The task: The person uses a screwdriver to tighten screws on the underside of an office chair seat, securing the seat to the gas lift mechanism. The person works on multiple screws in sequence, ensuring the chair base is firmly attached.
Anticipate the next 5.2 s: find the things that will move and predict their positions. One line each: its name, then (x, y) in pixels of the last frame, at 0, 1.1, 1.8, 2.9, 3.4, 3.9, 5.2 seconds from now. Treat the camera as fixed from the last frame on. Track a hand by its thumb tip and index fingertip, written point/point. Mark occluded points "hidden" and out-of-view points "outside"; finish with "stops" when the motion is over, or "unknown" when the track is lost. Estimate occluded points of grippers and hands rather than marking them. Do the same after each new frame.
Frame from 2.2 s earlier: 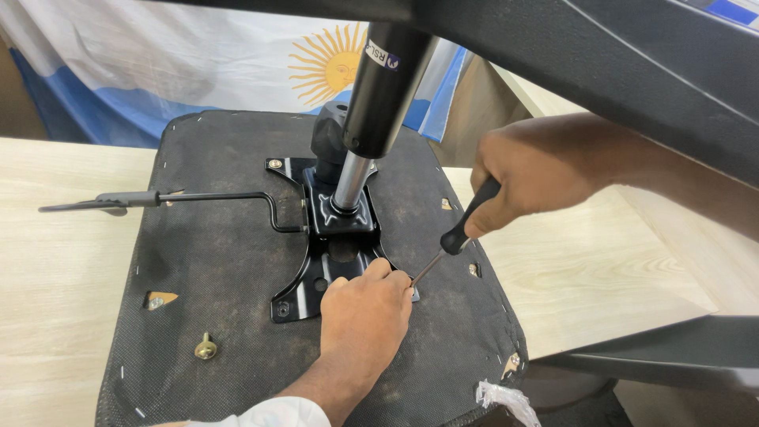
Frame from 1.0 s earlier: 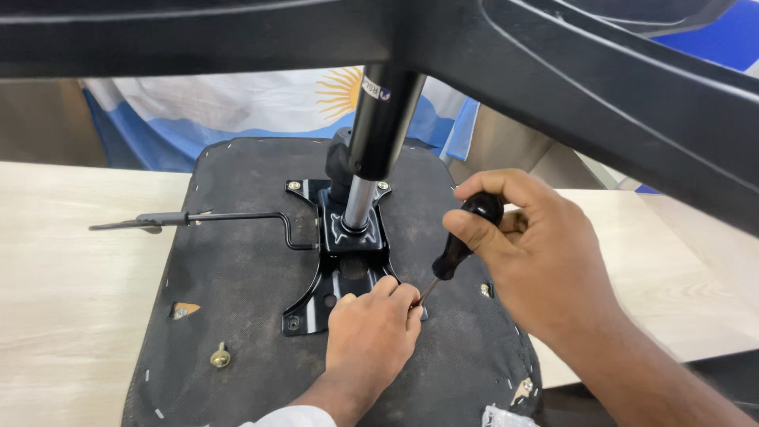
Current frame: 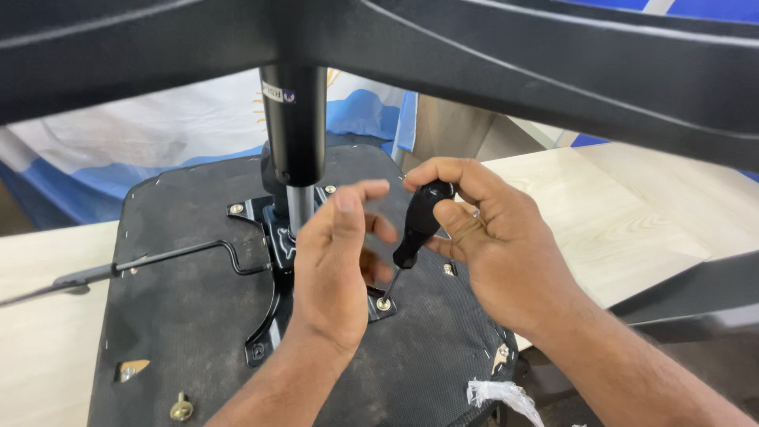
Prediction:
black-handled screwdriver: (412, 240) (425, 235) (419, 247) (418, 232) (428, 250) (418, 250) (424, 232)
left hand: (358, 199)/(395, 201) (380, 276)/(384, 264) (385, 303)/(389, 291) (390, 302)/(382, 299) (391, 308)/(379, 305) (388, 310)/(382, 300) (385, 305)/(381, 295)
right hand: (439, 203)/(414, 184) (447, 207)/(440, 188) (443, 201)/(430, 187) (442, 174)/(446, 163) (448, 159)/(442, 168) (413, 193)/(439, 170) (434, 189)/(442, 172)

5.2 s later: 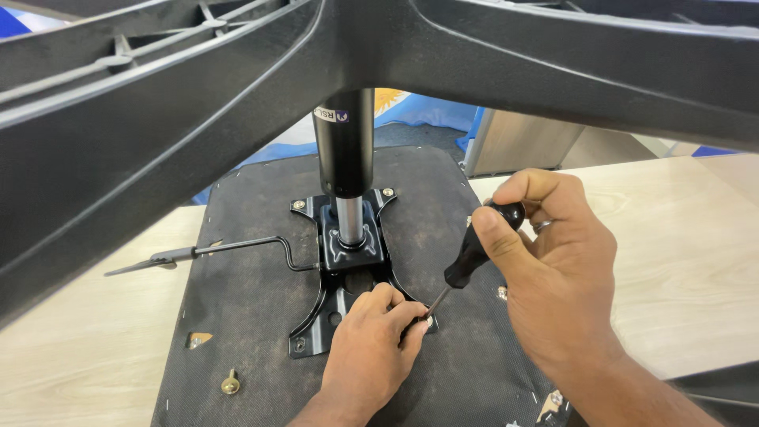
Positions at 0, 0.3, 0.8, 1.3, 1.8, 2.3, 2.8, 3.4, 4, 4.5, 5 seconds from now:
black-handled screwdriver: (467, 261) (465, 255) (464, 261) (462, 260) (456, 256) (472, 261) (465, 252) (464, 251) (466, 257) (480, 271) (478, 258)
right hand: (483, 215)/(494, 198) (495, 222)/(501, 211) (481, 229)/(488, 199) (479, 223)/(492, 210) (490, 218)/(469, 194) (481, 225)/(502, 209) (497, 219)/(468, 199) (489, 234)/(476, 194) (478, 237)/(477, 201) (478, 243)/(509, 230) (498, 233)/(496, 207)

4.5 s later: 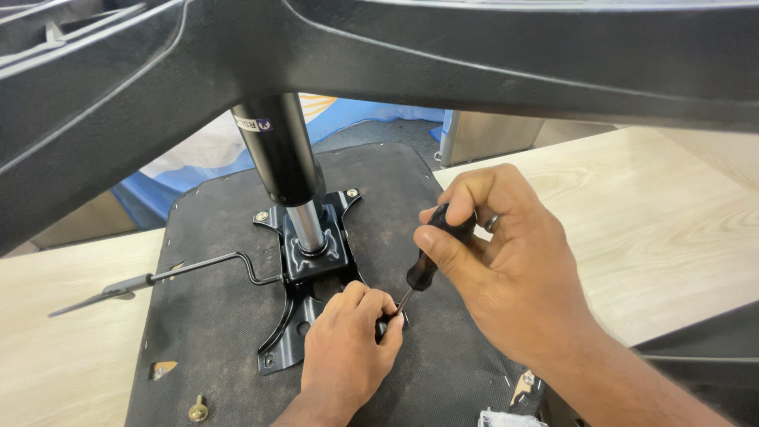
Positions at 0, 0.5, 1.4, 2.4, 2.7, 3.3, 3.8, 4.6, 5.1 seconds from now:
black-handled screwdriver: (426, 263) (422, 250) (419, 258) (404, 254) (407, 258) (412, 259) (411, 253) (416, 257) (414, 264)
left hand: (400, 321)/(389, 310) (406, 319)/(385, 319) (419, 319)/(388, 315) (408, 314)/(386, 320) (419, 318)/(390, 318) (423, 319)/(389, 317) (397, 322)/(396, 316) (407, 318)/(390, 319) (409, 317)/(392, 319)
right hand: (422, 235)/(450, 218) (440, 222)/(433, 196) (400, 212)/(422, 171) (408, 211)/(407, 193) (404, 221)/(422, 190) (407, 229)/(417, 198) (433, 213)/(411, 187) (428, 211)/(419, 182) (419, 221)/(407, 200)

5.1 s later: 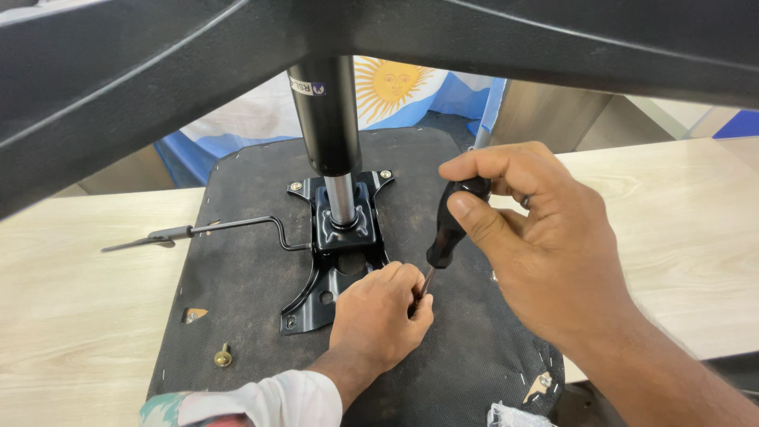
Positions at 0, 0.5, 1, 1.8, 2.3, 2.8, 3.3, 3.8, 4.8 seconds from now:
black-handled screwdriver: (446, 241) (450, 230) (454, 231) (448, 234) (440, 233) (441, 232) (445, 239) (431, 233) (435, 234)
right hand: (456, 200)/(447, 178) (477, 195)/(462, 164) (472, 198)/(483, 170) (456, 204)/(469, 170) (452, 200)/(444, 164) (448, 205)/(471, 175) (450, 210)/(468, 184) (450, 211)/(448, 188) (477, 182)/(451, 161)

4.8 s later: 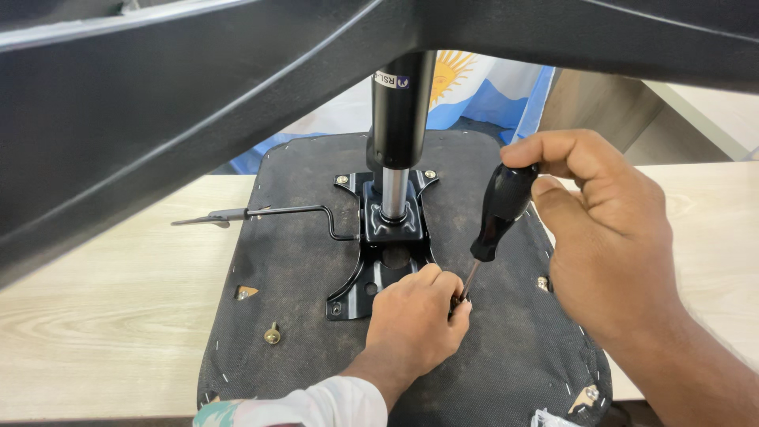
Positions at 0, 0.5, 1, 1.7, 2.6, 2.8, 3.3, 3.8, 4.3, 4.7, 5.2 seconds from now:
black-handled screwdriver: (490, 232) (499, 234) (492, 232) (493, 230) (500, 235) (497, 235) (491, 238) (506, 238) (497, 234) (492, 230) (495, 243)
right hand: (538, 184)/(513, 162) (517, 186)/(535, 163) (498, 192)/(507, 168) (505, 196)/(518, 166) (524, 201)/(534, 168) (527, 203)/(517, 171) (512, 209)/(496, 174) (517, 209)/(541, 192) (521, 206)/(524, 170) (532, 198)/(505, 166) (520, 210)/(519, 188)

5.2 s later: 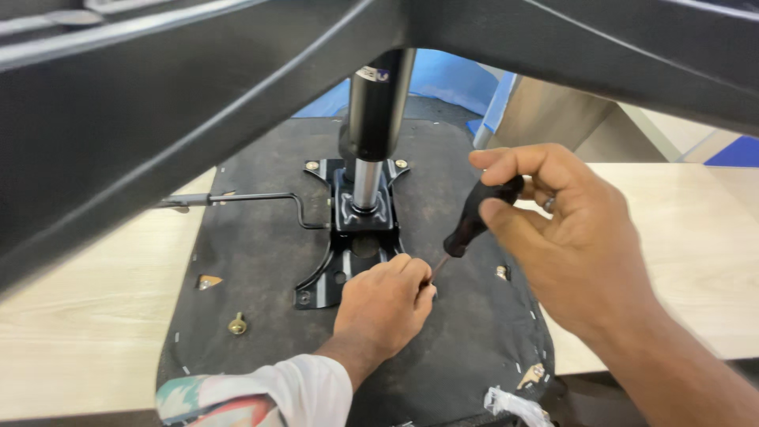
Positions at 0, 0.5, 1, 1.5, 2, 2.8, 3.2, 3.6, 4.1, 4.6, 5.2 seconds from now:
black-handled screwdriver: (465, 231) (486, 233) (496, 234) (477, 218) (491, 229) (480, 236) (471, 237) (470, 236) (472, 223) (470, 212) (472, 222)
left hand: (432, 288)/(422, 282) (439, 289)/(426, 284) (446, 289)/(428, 283) (440, 291)/(424, 288) (445, 291)/(427, 291) (443, 289)/(430, 288) (441, 288)/(432, 284) (438, 290)/(433, 287) (442, 288)/(432, 286) stops
right hand: (489, 201)/(489, 180) (502, 193)/(508, 172) (512, 189)/(515, 170) (502, 166)/(501, 147) (533, 175)/(533, 156) (489, 149)/(492, 148) (467, 149)/(450, 140) (465, 153)/(440, 134) (472, 133)/(497, 150) (511, 122)/(478, 137) (473, 141)/(467, 149)

